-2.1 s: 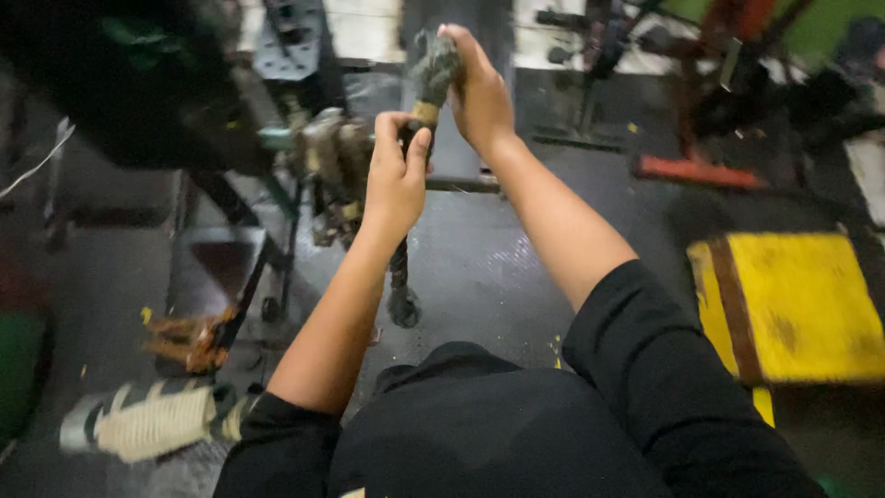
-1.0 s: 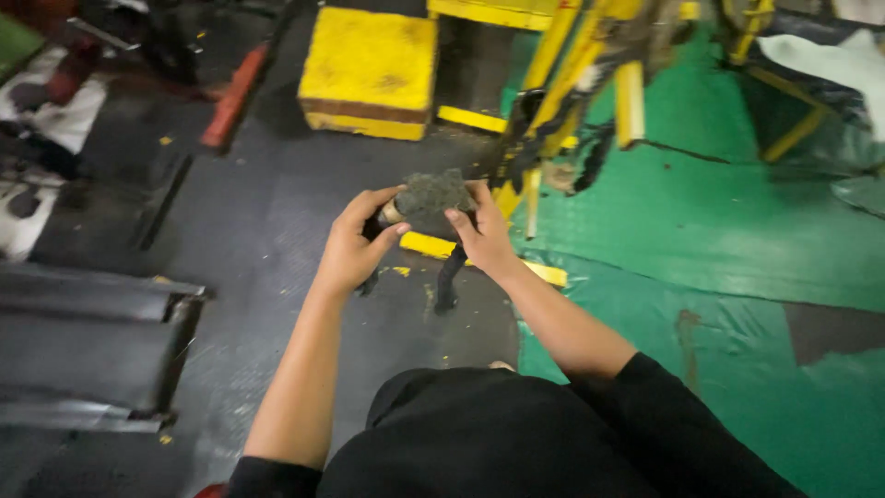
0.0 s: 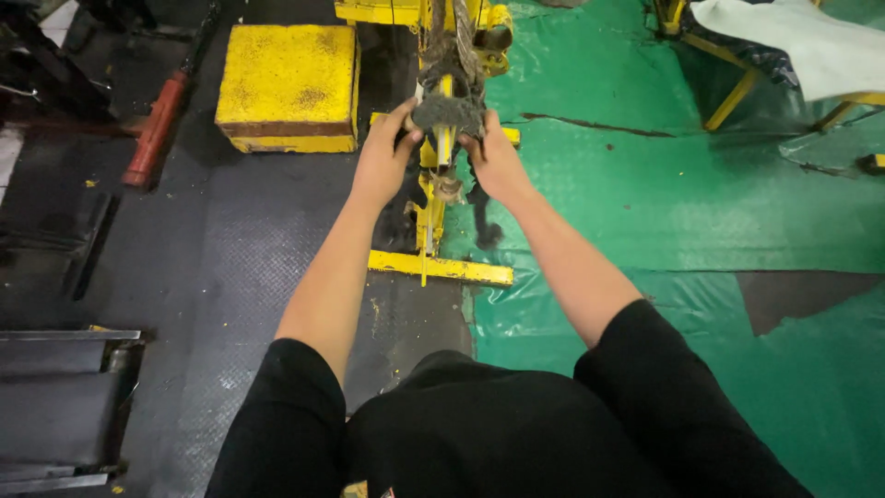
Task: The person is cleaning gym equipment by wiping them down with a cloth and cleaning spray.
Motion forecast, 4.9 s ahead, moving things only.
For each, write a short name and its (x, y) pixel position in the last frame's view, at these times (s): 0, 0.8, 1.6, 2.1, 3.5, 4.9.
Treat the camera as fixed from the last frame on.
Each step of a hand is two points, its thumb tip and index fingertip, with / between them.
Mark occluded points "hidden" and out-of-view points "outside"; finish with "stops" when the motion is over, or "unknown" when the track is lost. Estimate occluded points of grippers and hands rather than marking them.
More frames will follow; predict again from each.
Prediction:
black triceps rope with frayed grey middle: (448, 113) (447, 76) hidden hidden hidden hidden
left hand: (419, 138)/(416, 102) (419, 103)/(419, 50) (255, 295)/(203, 270) outside outside outside
right hand: (464, 140)/(474, 121) (463, 106)/(474, 54) (353, 249)/(370, 210) (86, 428)/(52, 402) outside unknown

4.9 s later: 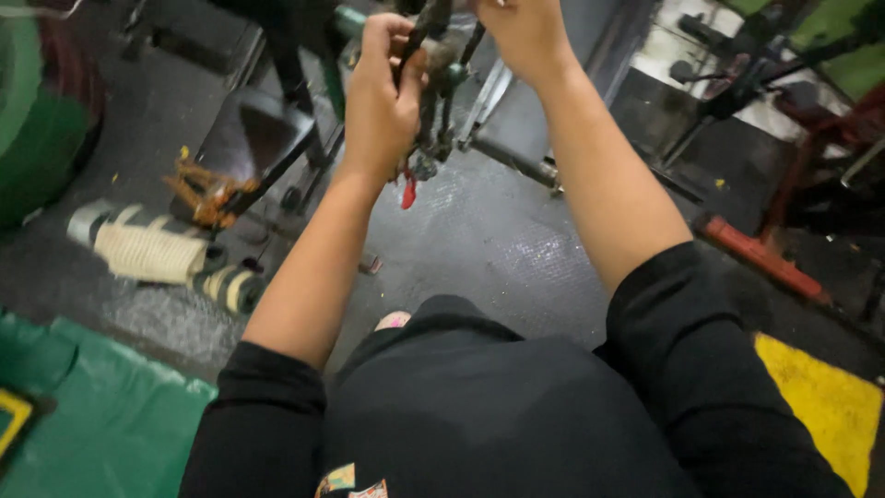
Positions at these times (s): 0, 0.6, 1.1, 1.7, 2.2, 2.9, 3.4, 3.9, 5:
thin dark rope handle: (436, 17) (660, 247) outside outside outside hidden hidden hidden hidden
worn olive rope with knobbed ends: hidden hidden hidden hidden hidden hidden hidden (412, 75) (491, 58)
left hand: (421, 50)/(409, 32) (624, 230)/(636, 224) outside outside outside outside (543, 435)/(601, 405) (421, 191)/(420, 148) (445, 137)/(441, 108)

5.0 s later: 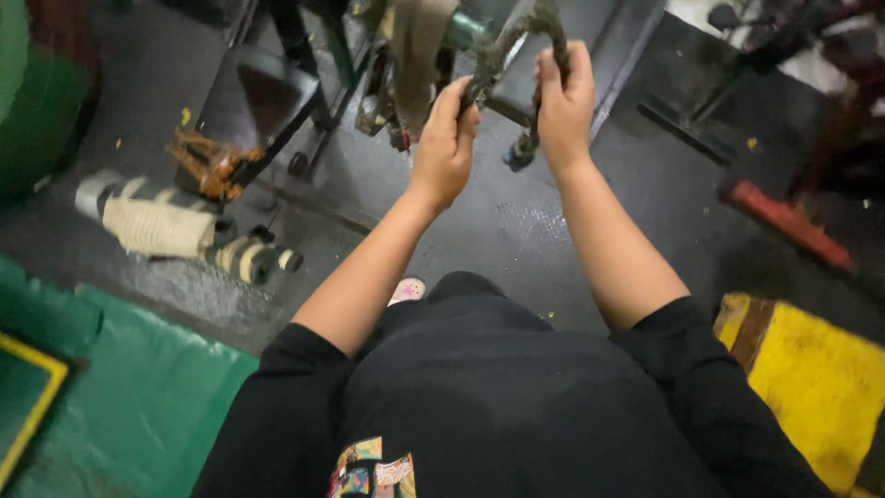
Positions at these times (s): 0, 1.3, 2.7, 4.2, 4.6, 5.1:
worn olive rope with knobbed ends: (526, 21) outside hidden hidden hidden hidden
wide olive strap with red tie: (418, 55) hidden hidden (393, 67) (404, 59) (541, 115)
left hand: (471, 113)/(467, 80) outside outside (419, 142)/(364, 90) (421, 127)/(364, 65) (480, 145)/(536, 128)
right hand: (542, 57)/(543, 66) outside outside (424, 82)/(424, 47) (434, 67)/(435, 55) (575, 122)/(604, 73)

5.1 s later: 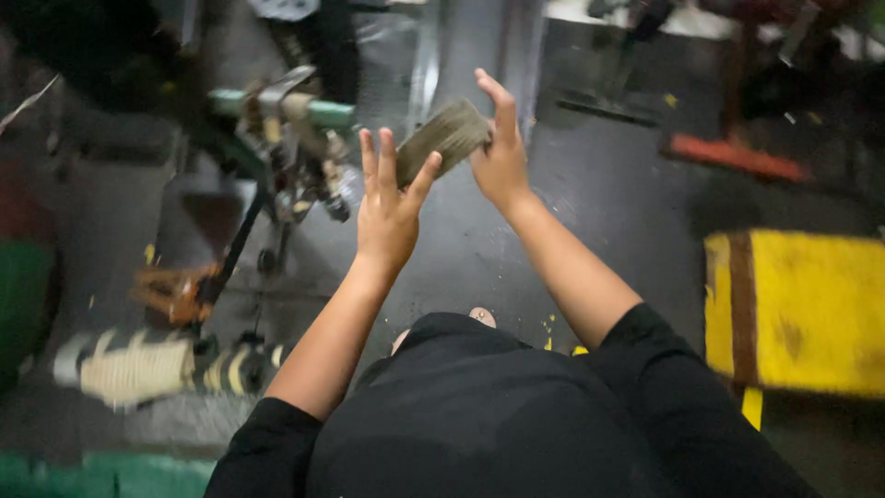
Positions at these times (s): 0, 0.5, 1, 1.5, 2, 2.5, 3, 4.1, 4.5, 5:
wide olive strap with red tie: (442, 141) (604, 300) outside outside outside outside outside outside outside hidden
left hand: (402, 184)/(439, 154) (545, 282)/(613, 293) outside outside outside outside outside outside (611, 438)/(674, 400) (481, 278)/(483, 213)
right hand: (479, 137)/(482, 89) (655, 345)/(664, 313) outside outside outside outside outside outside outside (497, 303)/(553, 257)

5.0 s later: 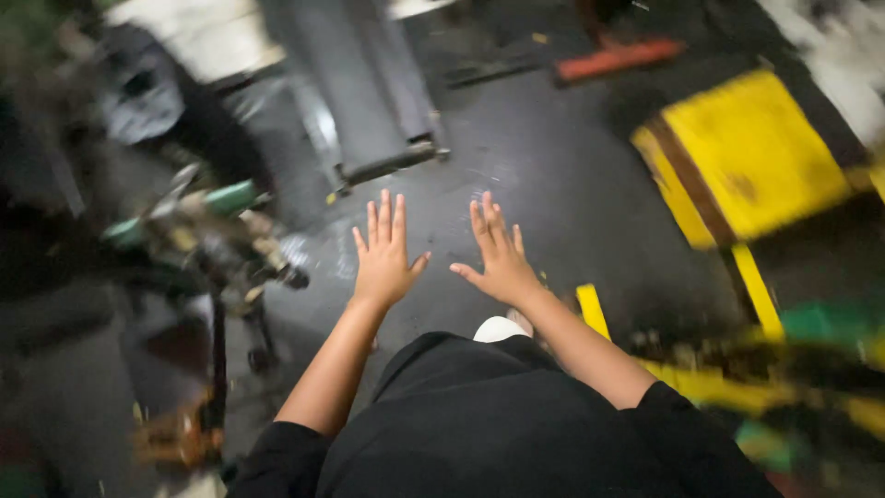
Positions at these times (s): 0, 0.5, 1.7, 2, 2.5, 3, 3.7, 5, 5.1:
small beige strap loop: hidden (212, 207) (212, 207) (210, 206) (276, 187) (293, 227) (282, 269) (288, 164) (276, 163)
metal D-handle with black grip: (180, 201) (180, 201) (180, 201) (180, 201) (180, 201) (200, 206) (219, 210) (326, 133) (328, 135)
left hand: (427, 257)/(397, 198) (395, 221)/(338, 194) (264, 220)/(227, 256) (259, 204)/(234, 229) (297, 195)/(287, 205) (304, 242)/(291, 247) (296, 282)/(281, 296) (286, 170)/(272, 171) (280, 168)/(266, 170)
right hand: (452, 270)/(476, 205) (439, 181)/(406, 139) (252, 184)/(214, 192) (247, 180)/(226, 198) (289, 176)/(264, 183) (201, 182)/(164, 170) (198, 175)/(174, 168) (309, 106)/(288, 111) (310, 106)/(288, 113)

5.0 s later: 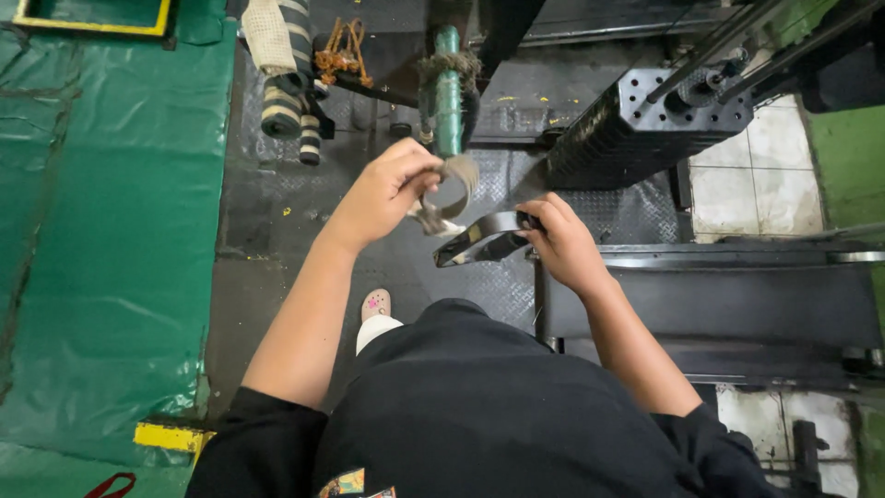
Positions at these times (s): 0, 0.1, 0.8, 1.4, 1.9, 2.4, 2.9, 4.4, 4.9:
small beige strap loop: (449, 187) (453, 176) (446, 134) (454, 117) (443, 115) (443, 115) hidden hidden hidden
metal D-handle with black grip: (487, 238) (485, 239) (457, 200) (464, 177) (442, 218) (330, 260) (157, 296) outside outside
left hand: (435, 181)/(439, 168) (439, 175)/(440, 163) (435, 131)/(429, 113) (456, 174)/(445, 105) (408, 220)/(402, 175) (283, 258)/(245, 227) (105, 305)/(48, 288) outside outside
right hand: (525, 233)/(521, 209) (526, 234)/(520, 209) (486, 195)/(486, 168) (483, 169)/(496, 134) (467, 226)/(478, 183) (361, 255)/(352, 239) (198, 279)/(190, 264) outside outside

